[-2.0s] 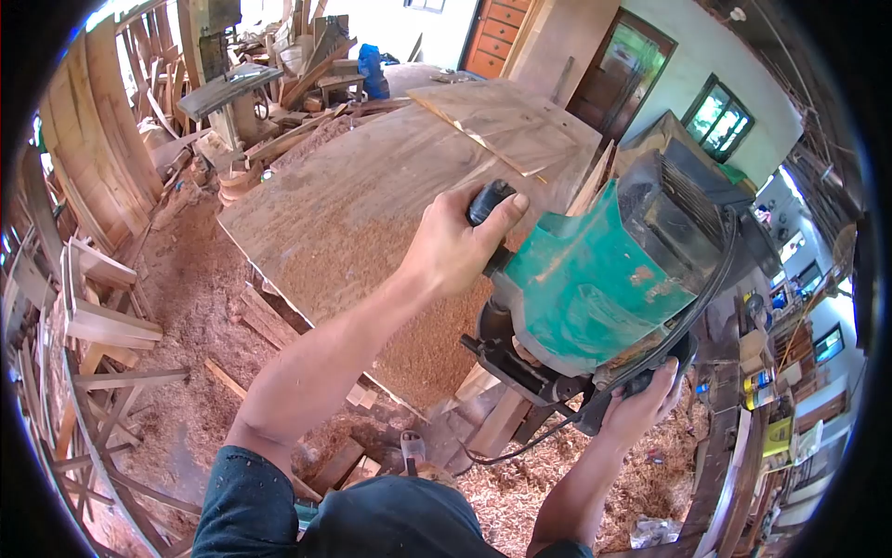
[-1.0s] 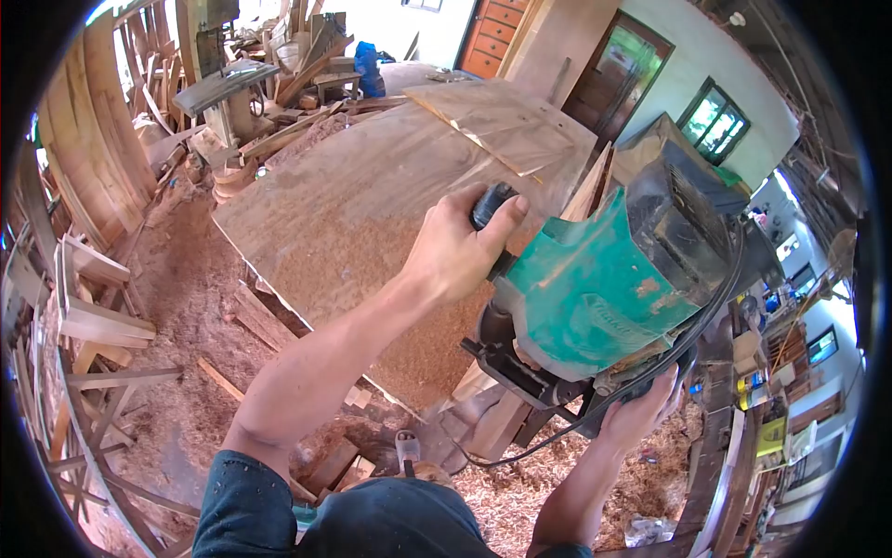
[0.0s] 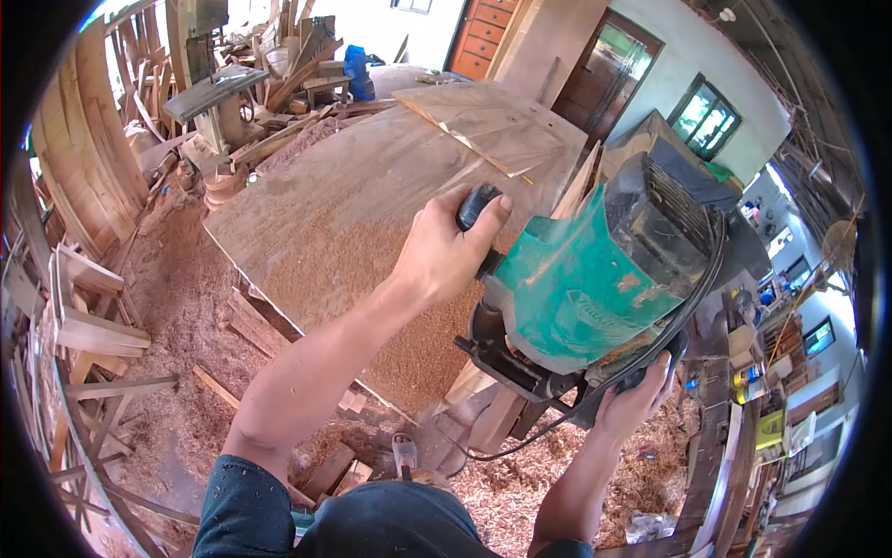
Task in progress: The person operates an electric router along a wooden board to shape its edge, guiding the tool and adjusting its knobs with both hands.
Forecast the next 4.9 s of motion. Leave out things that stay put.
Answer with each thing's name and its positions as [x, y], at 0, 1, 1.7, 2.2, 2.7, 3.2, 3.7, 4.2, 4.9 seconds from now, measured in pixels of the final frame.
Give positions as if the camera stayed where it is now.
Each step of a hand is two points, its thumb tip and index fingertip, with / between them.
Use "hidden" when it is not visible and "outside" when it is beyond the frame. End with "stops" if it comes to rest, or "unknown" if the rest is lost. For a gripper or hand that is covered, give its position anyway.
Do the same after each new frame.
green electric plunge router: [591, 283] [600, 253] [596, 264] [604, 248] [603, 235] [599, 231] [600, 222] [603, 204] [600, 202]
left hand: [504, 201]/[485, 219] [527, 182]/[505, 195] [513, 186]/[496, 207] [522, 176]/[504, 193] [532, 166]/[512, 184] [517, 299]/[512, 284] [530, 283]/[526, 289] [540, 262]/[536, 269] [551, 260]/[541, 263]
right hand: [664, 356]/[662, 343] [673, 315]/[663, 309] [675, 332]/[677, 315] [675, 314]/[679, 295] [658, 286]/[658, 281] [647, 286]/[648, 287] [651, 277]/[651, 282] [650, 259]/[652, 266] [647, 255]/[647, 257]

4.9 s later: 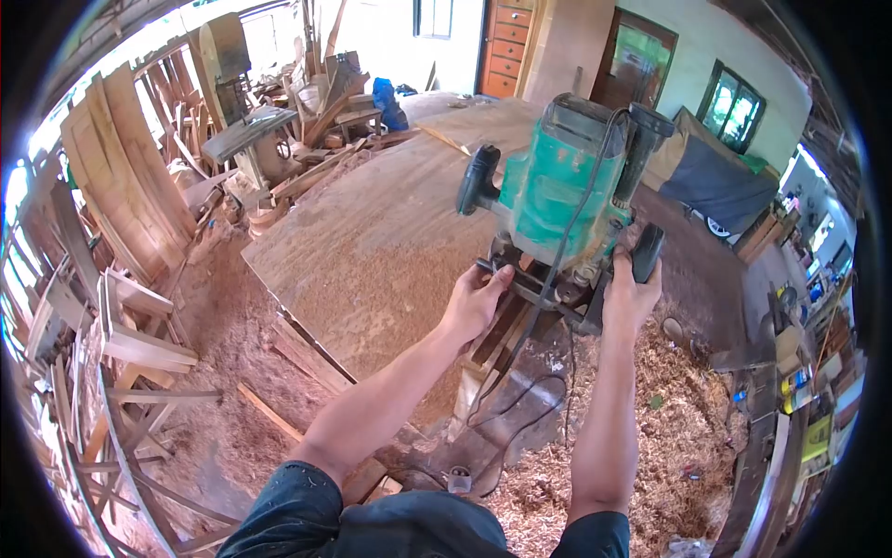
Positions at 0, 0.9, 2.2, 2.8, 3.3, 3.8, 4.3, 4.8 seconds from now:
green electric plunge router: [560, 199] [577, 174] [585, 158] [591, 150] [596, 141] [600, 134] [604, 127] [608, 122]
left hand: [511, 266]/[510, 271] [536, 230]/[534, 238] [550, 205]/[549, 218] [558, 195]/[558, 211] [567, 183]/[567, 197] [574, 172]/[574, 183] [575, 167]/[575, 175] [584, 156]/[582, 169]
right hand: [622, 250]/[628, 253] [632, 212]/[637, 217] [632, 195]/[638, 194] [637, 183]/[640, 187] [638, 172]/[640, 175] [638, 162]/[641, 164] [641, 152]/[643, 156] [642, 143]/[644, 148]

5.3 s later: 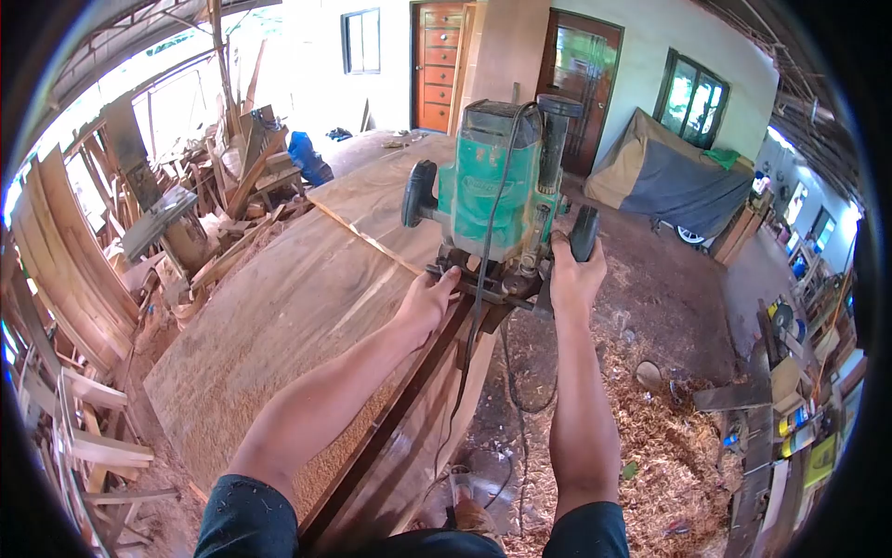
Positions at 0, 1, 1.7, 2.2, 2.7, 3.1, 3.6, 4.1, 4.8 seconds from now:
green electric plunge router: [492, 195] [510, 173] [515, 166] [518, 163] [519, 165] [519, 165] [519, 165] [520, 167] [524, 149]
left hand: [455, 265]/[460, 277] [478, 234]/[480, 250] [486, 223]/[486, 236] [490, 223]/[488, 237] [476, 138]/[474, 149] [467, 149]/[467, 153] stops
right hand: [560, 235]/[566, 233] [568, 206]/[575, 205] [571, 196]/[577, 195] [571, 193]/[577, 195] [571, 195]/[576, 195] [570, 196]/[576, 189] [576, 189]/[580, 181] [579, 195]/[594, 179] [577, 97]/[569, 87]

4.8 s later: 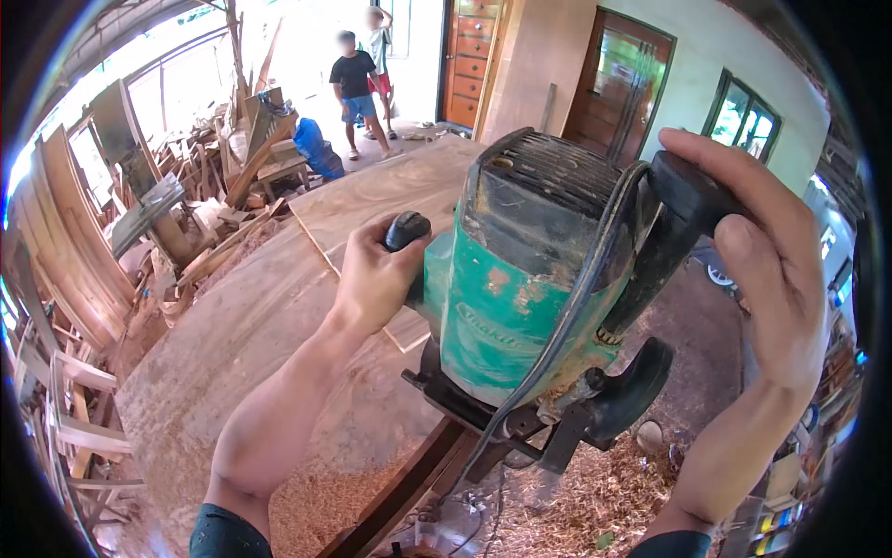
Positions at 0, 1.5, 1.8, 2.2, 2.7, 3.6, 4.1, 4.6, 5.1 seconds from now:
green electric plunge router: [527, 293] [507, 284] [519, 294] [524, 296] stops
right hand: [719, 227]/[680, 153] [671, 366]/[620, 346] [667, 414]/[603, 344] [664, 423]/[596, 332] [725, 336]/[715, 266] [679, 204]/[683, 184] [684, 218]/[694, 192] [698, 200]/[685, 186] [686, 207]/[685, 196]

